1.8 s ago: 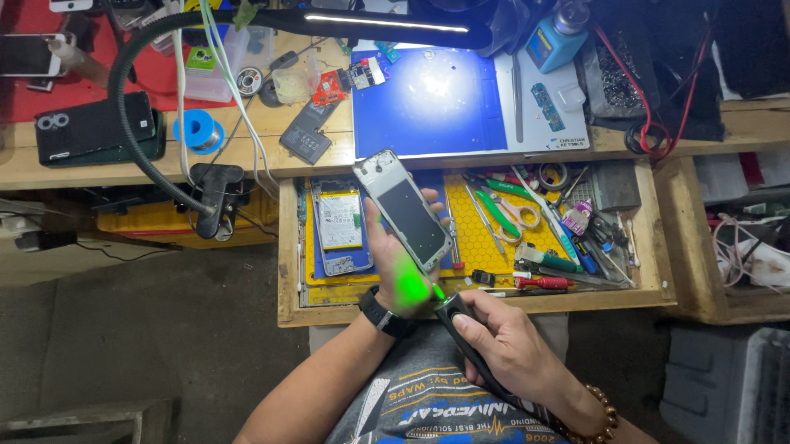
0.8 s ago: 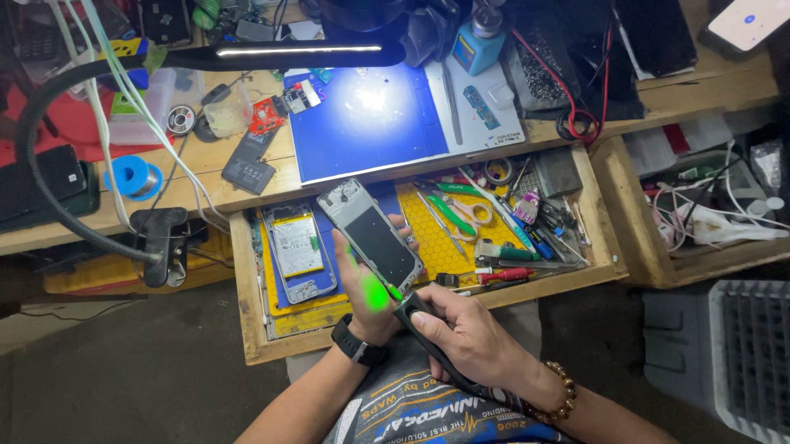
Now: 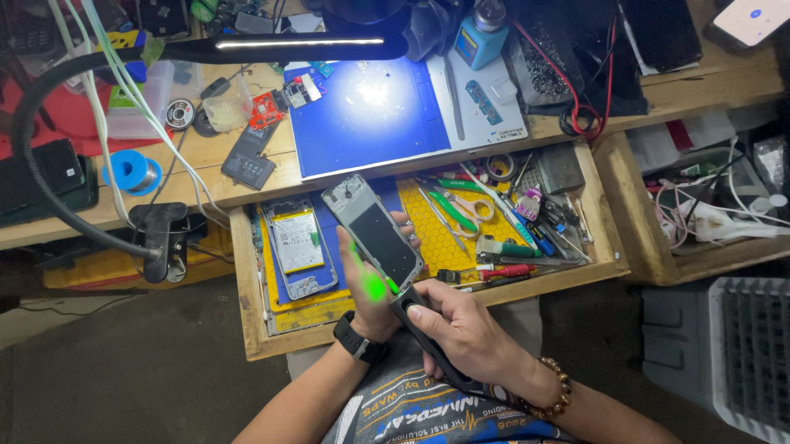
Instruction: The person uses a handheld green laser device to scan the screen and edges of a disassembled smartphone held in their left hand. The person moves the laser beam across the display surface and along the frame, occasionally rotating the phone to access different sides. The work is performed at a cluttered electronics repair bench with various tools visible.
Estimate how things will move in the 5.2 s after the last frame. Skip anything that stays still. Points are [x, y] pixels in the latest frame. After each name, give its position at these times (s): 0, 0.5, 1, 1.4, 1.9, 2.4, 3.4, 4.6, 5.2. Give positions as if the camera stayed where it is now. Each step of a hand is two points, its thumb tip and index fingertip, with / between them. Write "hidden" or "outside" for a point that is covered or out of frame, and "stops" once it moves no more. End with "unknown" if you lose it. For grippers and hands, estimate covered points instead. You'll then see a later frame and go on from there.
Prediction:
disassembled smartphone frame with black center: [375, 234] [377, 237] [380, 239] [376, 239] [377, 235] [378, 238] [378, 241] [388, 237] [399, 250]
black handheld tool with green light: [422, 333] [421, 333] [422, 332] [421, 333] [422, 332] [424, 334] [425, 336] [430, 323] [455, 305]
left hand: [335, 227]/[398, 217] [338, 231]/[397, 219] [342, 234]/[396, 221] [337, 231]/[399, 221] [338, 227]/[400, 219] [340, 232]/[395, 221] [341, 232]/[403, 226] [355, 233]/[413, 230] [364, 234]/[423, 242]
right hand: [414, 308]/[403, 311] [412, 310]/[403, 315] [415, 310]/[404, 313] [413, 310]/[404, 315] [415, 309]/[406, 314] [418, 309]/[404, 312] [419, 312]/[406, 315] [426, 296]/[410, 304] [443, 277]/[430, 282]

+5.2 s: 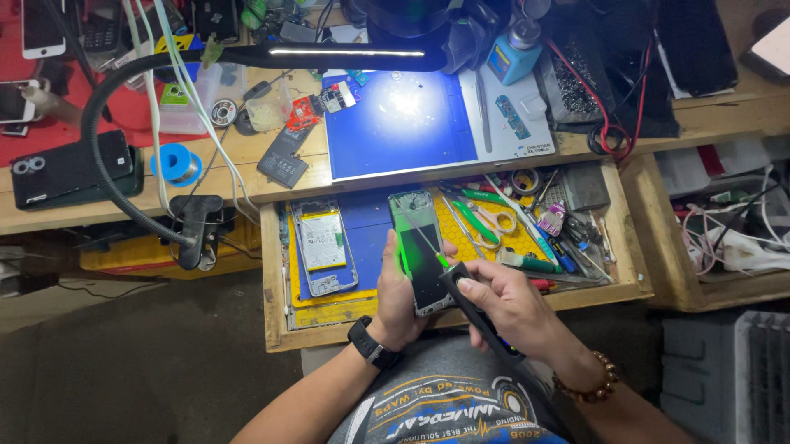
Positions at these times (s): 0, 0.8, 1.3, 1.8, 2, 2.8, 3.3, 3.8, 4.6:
disassembled smartphone frame with black center: [421, 252] [411, 283] stops
black handheld tool with green light: [473, 310] [500, 307] [496, 313] [488, 321] [484, 321] [480, 326] [477, 325] [477, 327] [478, 332]
left hand: [389, 233]/[445, 246] [385, 247]/[438, 258] [387, 253]/[439, 265] [386, 252]/[436, 268] [385, 253]/[436, 267] [386, 253]/[442, 268] [388, 252]/[443, 267] stops
right hand: [463, 281]/[449, 286] [480, 292]/[472, 284] [476, 298]/[471, 290] [473, 303]/[467, 296] [472, 305]/[465, 298] [467, 307]/[460, 304] [465, 307]/[459, 304] [466, 306]/[459, 301] [464, 317]/[457, 306]

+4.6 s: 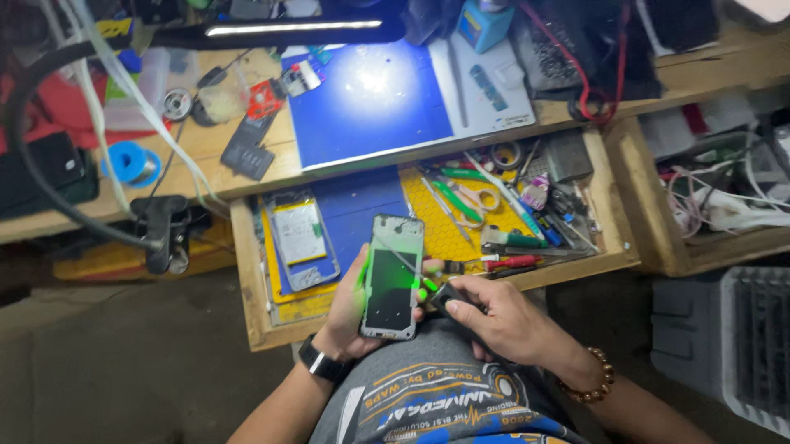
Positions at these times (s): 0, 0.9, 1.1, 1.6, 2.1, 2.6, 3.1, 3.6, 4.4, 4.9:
disassembled smartphone frame with black center: [393, 277] [392, 278] [392, 276] [392, 276] [389, 289] stops
black handheld tool with green light: [465, 321] [462, 319] [459, 316] [455, 320] [483, 317] [489, 325] [486, 331] [487, 327] [498, 317] [520, 321]
left hand: [365, 240]/[430, 255] [361, 245]/[422, 253] [362, 244]/[421, 251] [360, 245]/[417, 248] [366, 247]/[411, 244] [369, 255]/[400, 236] stops
right hand: [451, 308]/[443, 295] [448, 299]/[438, 302] [449, 294]/[439, 297] [442, 298]/[430, 306] [467, 302]/[461, 304] [474, 312]/[468, 310] [470, 320]/[466, 318] [472, 313]/[467, 316] [481, 302]/[474, 299] [500, 313]/[494, 297]

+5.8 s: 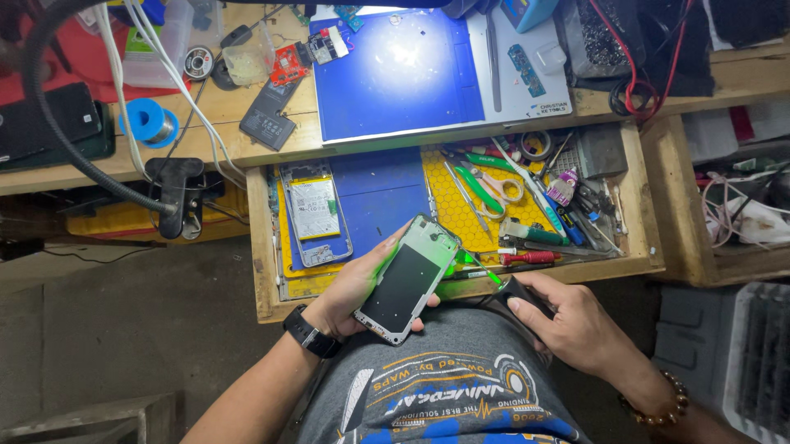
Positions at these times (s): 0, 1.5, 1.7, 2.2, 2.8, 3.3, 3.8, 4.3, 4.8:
disassembled smartphone frame with black center: [407, 279] [411, 282] [411, 283] [410, 283] [410, 284] [411, 283] [411, 283] [405, 278] [390, 259]
black handheld tool with green light: [531, 311] [510, 316] [508, 316] [508, 316] [508, 319] [509, 318] [507, 324] [514, 321] [518, 328]
left hand: [392, 239]/[419, 220] [398, 242]/[427, 227] [398, 242]/[427, 229] [397, 241]/[429, 228] [397, 242]/[428, 228] [397, 243]/[426, 228] [397, 241]/[428, 228] [384, 239]/[417, 222] [352, 222]/[407, 219]
right hand: [509, 303]/[508, 285] [493, 308]/[490, 288] [491, 309]/[488, 289] [492, 309]/[489, 289] [489, 314]/[486, 294] [489, 312]/[487, 294] [488, 319]/[487, 298] [500, 310]/[492, 293] [508, 311]/[497, 296]

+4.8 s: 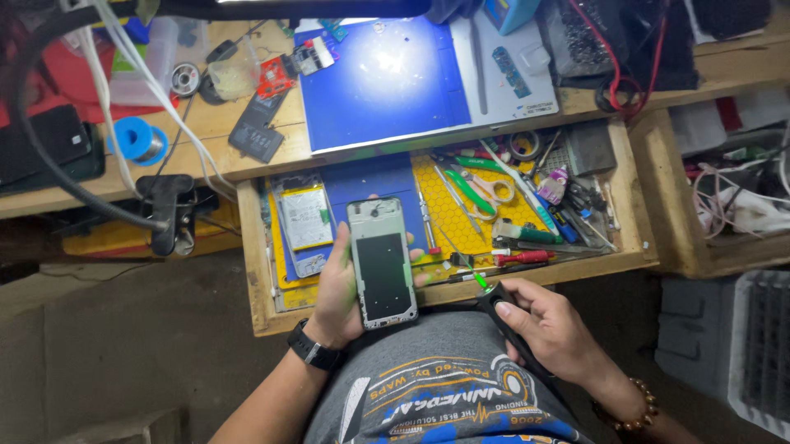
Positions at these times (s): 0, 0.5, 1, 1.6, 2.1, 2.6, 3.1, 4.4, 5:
disassembled smartphone frame with black center: [381, 263] [389, 258] [394, 267] [393, 275] stops
black handheld tool with green light: [511, 324] [508, 321] [493, 323] [460, 305] stops
left hand: [341, 228]/[396, 222] [334, 211]/[385, 185] [334, 209]/[394, 190] [340, 228]/[382, 213] stops
right hand: [501, 308]/[489, 294] [499, 302]/[485, 294] [483, 307]/[472, 290] [441, 300]/[441, 292] [441, 297]/[445, 291] [442, 299]/[447, 292] [443, 296]/[449, 295] [446, 299]/[451, 292] [442, 302]/[451, 299]

